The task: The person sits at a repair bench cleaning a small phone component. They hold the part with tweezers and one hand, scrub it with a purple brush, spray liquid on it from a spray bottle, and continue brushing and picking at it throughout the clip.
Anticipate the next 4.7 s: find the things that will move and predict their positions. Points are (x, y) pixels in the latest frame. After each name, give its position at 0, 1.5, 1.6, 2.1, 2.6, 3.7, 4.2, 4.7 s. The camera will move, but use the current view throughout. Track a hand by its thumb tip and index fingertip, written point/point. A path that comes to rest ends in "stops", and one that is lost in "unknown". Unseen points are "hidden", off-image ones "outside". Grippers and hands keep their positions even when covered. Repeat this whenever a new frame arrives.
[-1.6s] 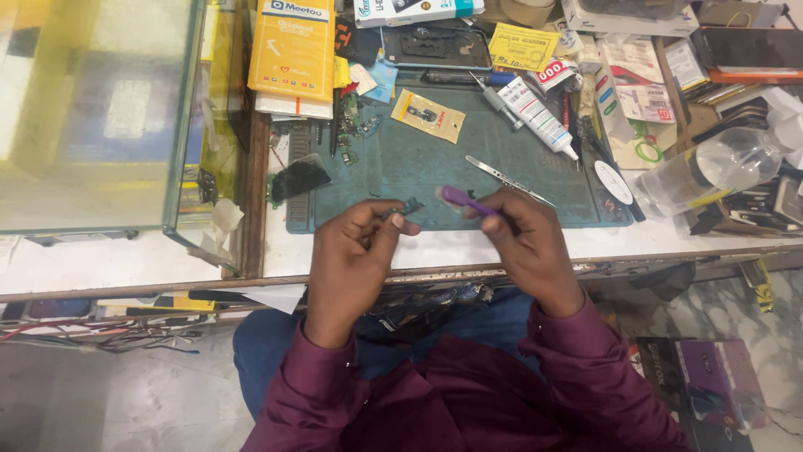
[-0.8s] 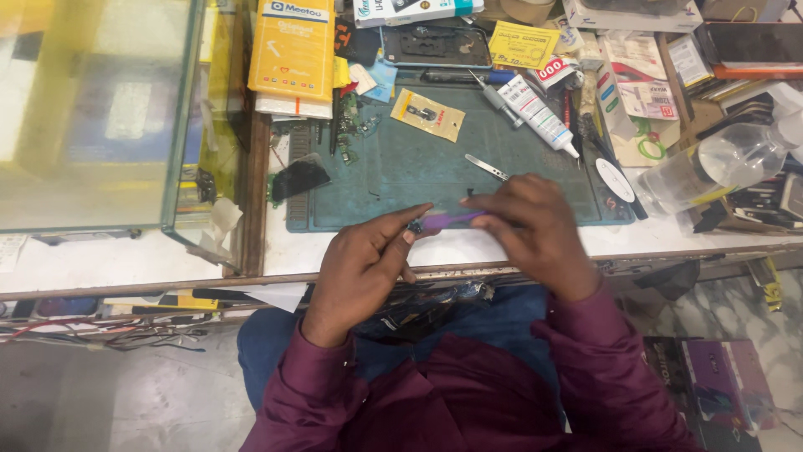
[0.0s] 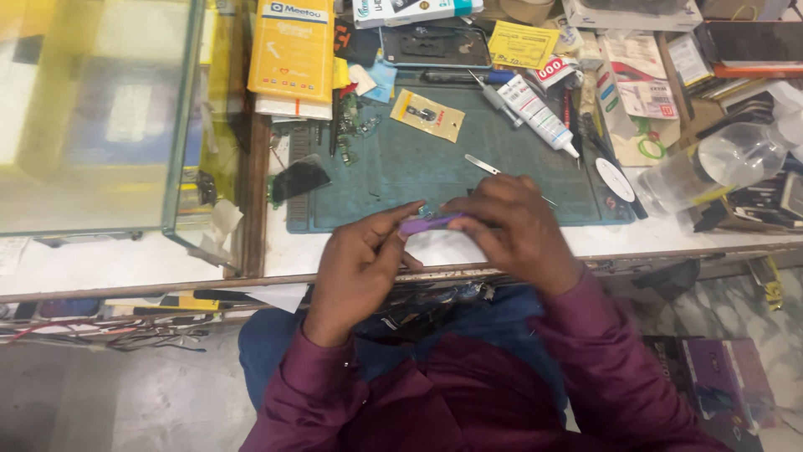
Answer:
purple toothbrush: (444, 221) (474, 229) (473, 233) (471, 236) (472, 217) (457, 223) stops
small phone circuit board: (420, 215) (420, 224) (420, 225) (425, 230) (421, 229) (403, 219) (418, 229) (416, 233)
left hand: (408, 232)/(424, 205) (400, 225)/(428, 210) (401, 228)/(428, 212) (425, 239)/(422, 223) (426, 236)/(416, 236) (404, 224)/(396, 225) (425, 230)/(415, 233) (423, 228)/(416, 232)
right hand: (458, 223)/(455, 206) (461, 239)/(453, 217) (460, 240)/(448, 221) (447, 234)/(445, 220) (484, 224)/(480, 205) (477, 228)/(472, 219) (482, 229)/(479, 215) (479, 223)/(475, 213)

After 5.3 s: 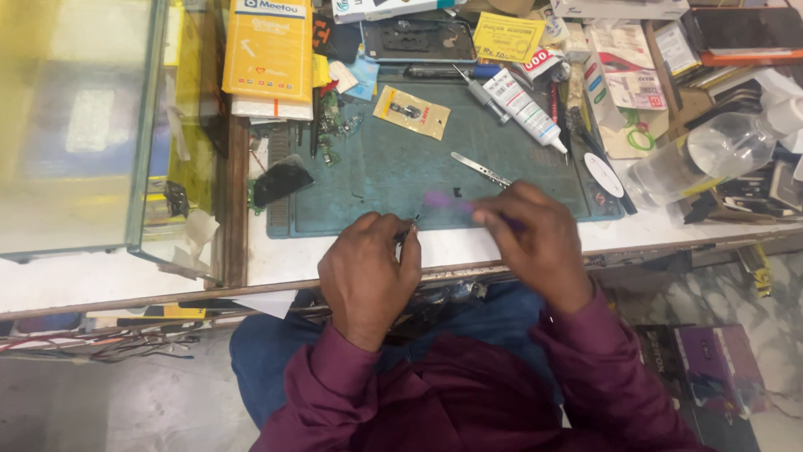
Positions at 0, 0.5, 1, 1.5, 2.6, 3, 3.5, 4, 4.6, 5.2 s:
purple toothbrush: (468, 207) (447, 226) (458, 212) (459, 203) (459, 207) (453, 216) (459, 208) (446, 224) (458, 210) (450, 218)
right hand: (471, 219)/(470, 212) (463, 224)/(463, 214) (464, 220)/(463, 213) (463, 220)/(462, 209) (461, 221)/(464, 210) (460, 224)/(460, 214) (461, 220)/(461, 210) (456, 223)/(457, 214) stops

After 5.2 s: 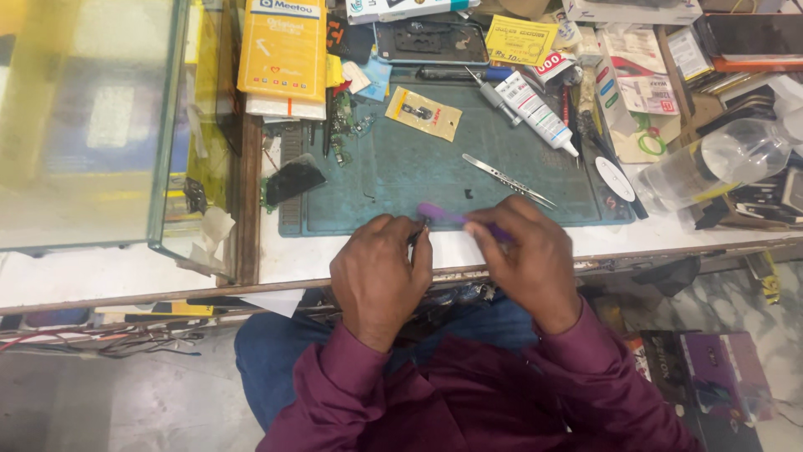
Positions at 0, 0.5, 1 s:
purple toothbrush: (462, 220) (474, 202) (532, 161)
right hand: (467, 227)/(471, 217) (486, 212)/(490, 203) (532, 177)/(535, 160)

